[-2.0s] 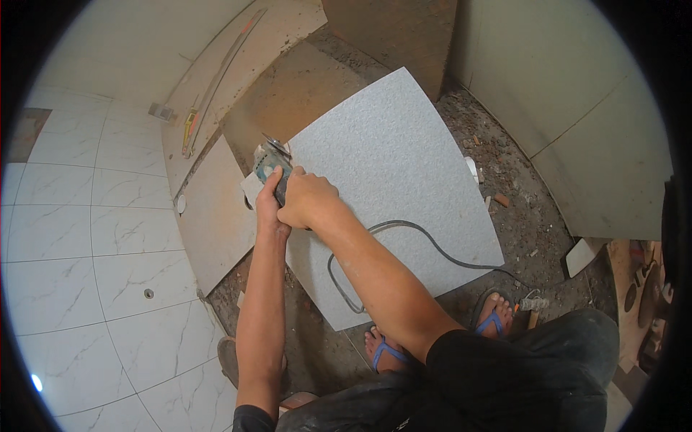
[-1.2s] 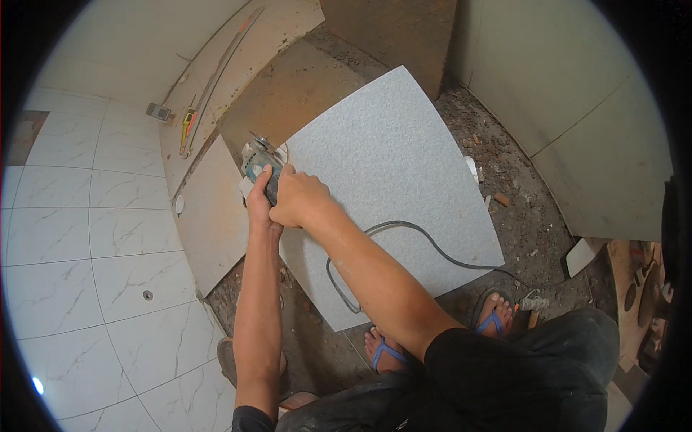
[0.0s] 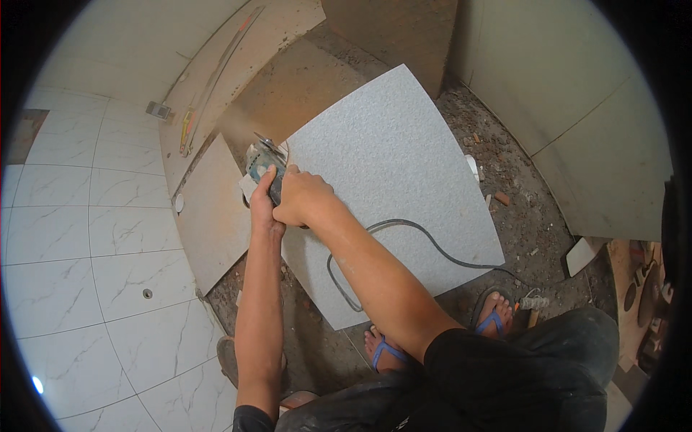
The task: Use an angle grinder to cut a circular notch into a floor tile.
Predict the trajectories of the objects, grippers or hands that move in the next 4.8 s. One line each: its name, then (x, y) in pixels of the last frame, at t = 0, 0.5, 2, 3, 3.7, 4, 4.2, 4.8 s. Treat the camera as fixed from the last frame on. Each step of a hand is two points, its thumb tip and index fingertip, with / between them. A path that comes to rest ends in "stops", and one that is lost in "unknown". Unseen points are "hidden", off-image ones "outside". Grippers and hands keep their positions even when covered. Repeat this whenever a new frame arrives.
teal and grey angle grinder: (267, 166) (269, 167) (260, 174) (265, 178) (258, 182) (248, 183) stops
left hand: (272, 168)/(280, 169) (275, 169)/(284, 171) (262, 176)/(273, 177) (270, 179)/(277, 179) (263, 183)/(271, 184) (253, 184)/(263, 186) stops
right hand: (287, 212)/(298, 182) (289, 213)/(300, 185) (282, 220)/(292, 191) (286, 221)/(296, 193) (280, 224)/(289, 197) (276, 225)/(281, 196) (274, 224)/(280, 197) (270, 227)/(280, 200)

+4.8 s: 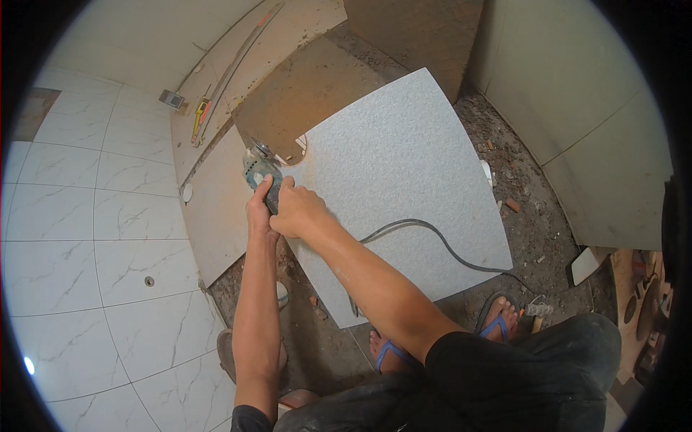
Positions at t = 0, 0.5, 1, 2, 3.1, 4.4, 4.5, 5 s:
teal and grey angle grinder: (264, 174) (262, 171) (263, 172) (270, 175) (276, 165) (287, 154) stops
left hand: (267, 177)/(276, 180) (268, 173)/(276, 177) (269, 174)/(276, 177) (275, 177)/(282, 179) (282, 169)/(289, 171) (293, 157)/(302, 162) stops
right hand: (282, 219)/(294, 193) (276, 216)/(291, 188) (277, 217)/(293, 189) (287, 218)/(299, 192) (294, 215)/(307, 187) (306, 206)/(318, 177) stops

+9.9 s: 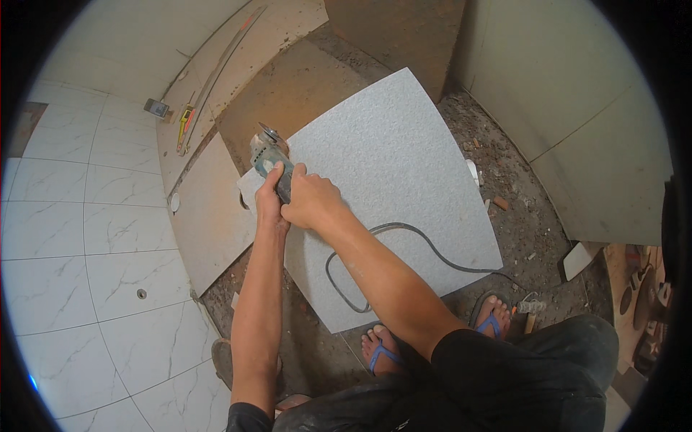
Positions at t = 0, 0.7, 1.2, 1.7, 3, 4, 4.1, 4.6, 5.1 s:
teal and grey angle grinder: (271, 160) (271, 166) (271, 163) (272, 168) (271, 174) (269, 157) stops

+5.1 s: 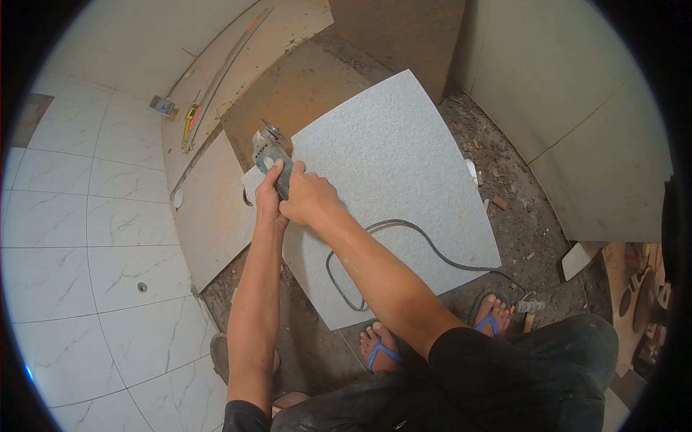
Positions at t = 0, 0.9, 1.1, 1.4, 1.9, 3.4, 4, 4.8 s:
teal and grey angle grinder: (272, 158) (275, 166) (275, 167) (275, 171) (274, 171) (271, 176) (268, 178) (266, 178)
left hand: (278, 162)/(287, 165) (280, 168)/(288, 169) (280, 169)/(288, 171) (280, 173)/(288, 175) (280, 176)/(287, 178) (277, 179)/(284, 180) (274, 182)/(281, 183) (275, 191)/(273, 187)
right hand: (291, 206)/(304, 178) (289, 212)/(304, 185) (289, 214)/(304, 186) (291, 217)/(305, 189) (292, 220)/(305, 193) (288, 222)/(302, 194) (287, 225)/(300, 197) (267, 221)/(281, 199)

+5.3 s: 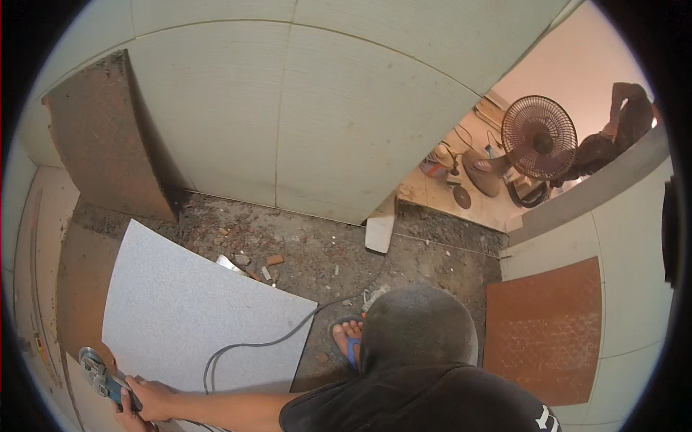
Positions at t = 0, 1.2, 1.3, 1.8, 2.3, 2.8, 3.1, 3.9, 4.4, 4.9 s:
left hand: (120, 390)/(120, 384) (131, 384)/(129, 385) stops
right hand: (140, 412)/(128, 379) (144, 407)/(142, 383) stops

